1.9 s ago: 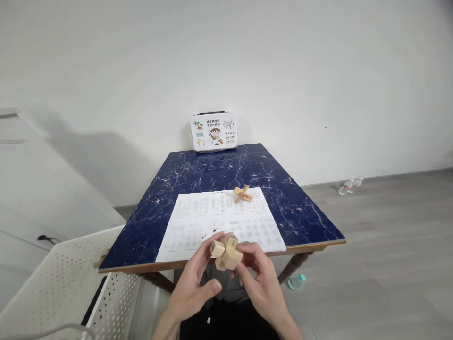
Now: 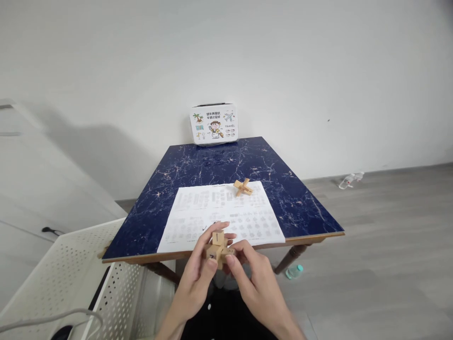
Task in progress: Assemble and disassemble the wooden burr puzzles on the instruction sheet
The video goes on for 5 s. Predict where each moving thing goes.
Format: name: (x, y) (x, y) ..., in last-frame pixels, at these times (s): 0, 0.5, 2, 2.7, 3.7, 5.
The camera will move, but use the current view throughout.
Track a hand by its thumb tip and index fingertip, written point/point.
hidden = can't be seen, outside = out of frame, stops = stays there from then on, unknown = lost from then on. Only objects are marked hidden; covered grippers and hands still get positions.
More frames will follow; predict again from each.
pale wooden burr puzzle: (219, 249) (228, 236) (207, 213) (189, 212) (180, 204) (180, 204)
pale notched wooden puzzle piece: hidden (192, 223) (173, 222) hidden hidden hidden
orange-brown wooden burr puzzle: (243, 187) (243, 187) (243, 187) (243, 187) (240, 186) (212, 225)
left hand: (215, 256)/(220, 225) (195, 225)/(192, 208) (185, 224)/(171, 212) (197, 215)/(191, 201) (210, 221)/(212, 217) (219, 240)/(215, 207)
right hand: (228, 256)/(228, 266) (241, 235)/(231, 246) (213, 215)/(212, 214) (217, 223)/(214, 220) (243, 190)/(243, 190) (222, 230)/(227, 232)

